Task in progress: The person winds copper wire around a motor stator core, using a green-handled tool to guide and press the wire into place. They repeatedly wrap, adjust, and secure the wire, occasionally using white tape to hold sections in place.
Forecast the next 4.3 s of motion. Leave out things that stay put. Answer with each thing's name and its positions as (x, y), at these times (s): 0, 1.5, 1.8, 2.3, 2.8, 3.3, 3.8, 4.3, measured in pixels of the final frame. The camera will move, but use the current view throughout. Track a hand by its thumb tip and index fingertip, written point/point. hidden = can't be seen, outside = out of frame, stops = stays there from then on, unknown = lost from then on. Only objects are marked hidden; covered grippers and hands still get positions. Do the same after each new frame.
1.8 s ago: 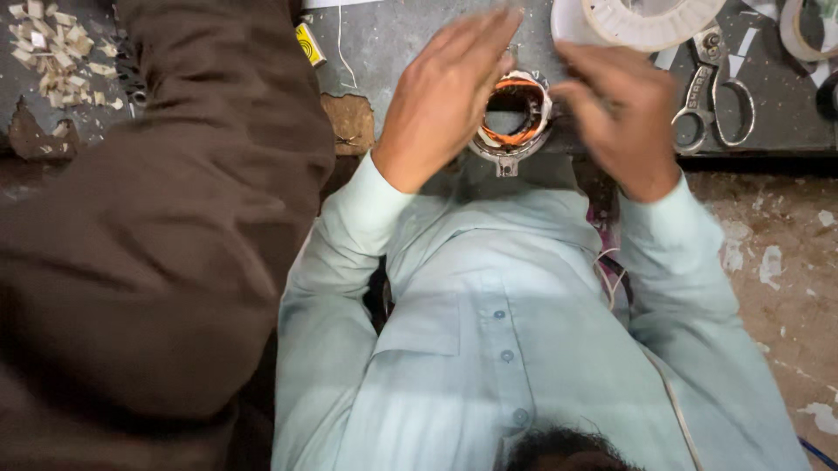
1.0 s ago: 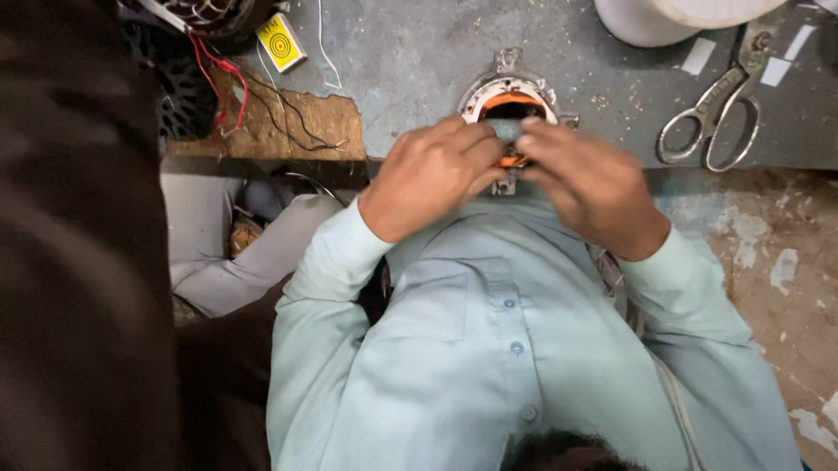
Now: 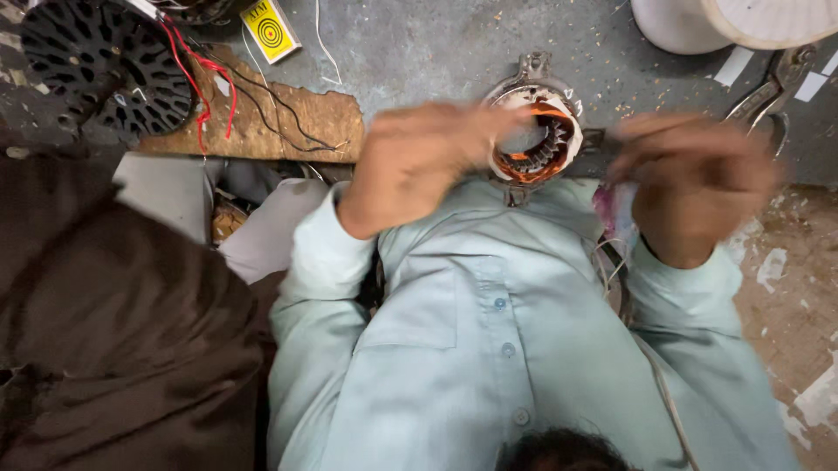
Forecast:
motor stator with copper windings: (532, 133) (519, 97) (526, 113) (548, 125) (536, 111) (543, 112) (531, 112) (530, 113)
left hand: (483, 150)/(502, 98) (460, 68)/(465, 16) (495, 61)/(503, 12) (535, 99)/(551, 59) (537, 88)/(541, 57) (550, 34)/outside (536, 82)/(551, 56) (539, 82)/(547, 43)
right hand: (643, 136)/(633, 124) (617, 103)/(629, 69) (557, 174)/(581, 112) (577, 118)/(592, 78) (556, 94)/(565, 72) (646, 65)/(650, 35) (552, 85)/(566, 76) (563, 81)/(572, 69)

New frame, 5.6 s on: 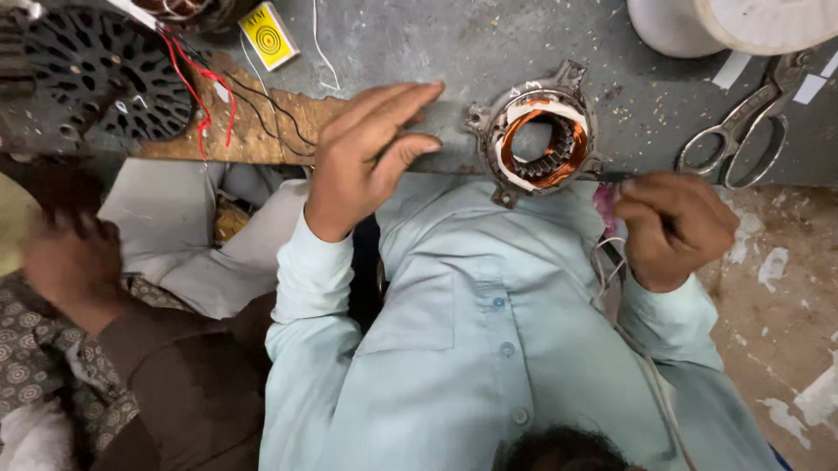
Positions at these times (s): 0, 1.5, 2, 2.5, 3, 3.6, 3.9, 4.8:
motor stator with copper windings: (538, 139) (538, 139) (506, 128) (512, 124) (515, 99) (523, 123) (521, 129) (510, 132)
left hand: (446, 155)/(451, 101) (446, 106)/(444, 90) (544, 164)/(522, 164) (502, 114)/(525, 66) (518, 92)/(517, 61) (489, 178)/(500, 153) (482, 166)/(501, 146) (506, 134)/(502, 100)
right hand: (609, 194)/(620, 180) (602, 147)/(601, 131) (563, 146)/(538, 138) (534, 122)/(544, 90) (536, 102)/(543, 70) (508, 191)/(525, 166) (525, 185)/(533, 158) (540, 127)/(548, 108)

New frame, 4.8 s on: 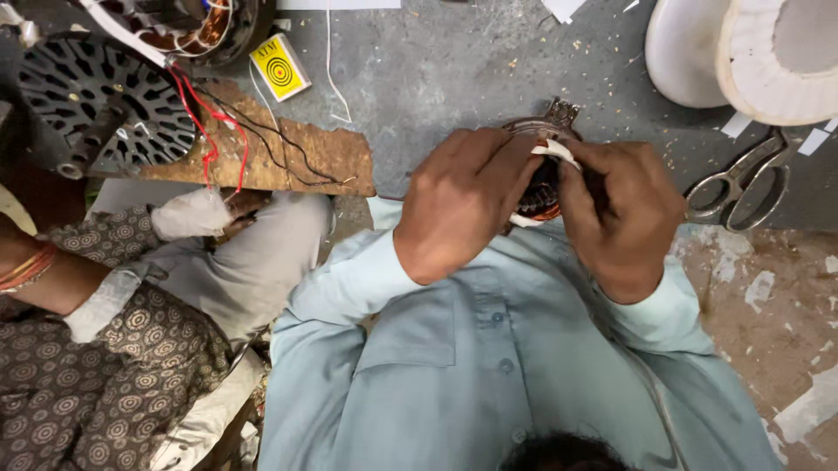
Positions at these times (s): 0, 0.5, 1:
left hand: (532, 173)/(532, 137) (498, 157)/(533, 105) (427, 218)/(425, 200)
right hand: (569, 164)/(581, 147) (594, 204)/(625, 161) (616, 215)/(640, 187)

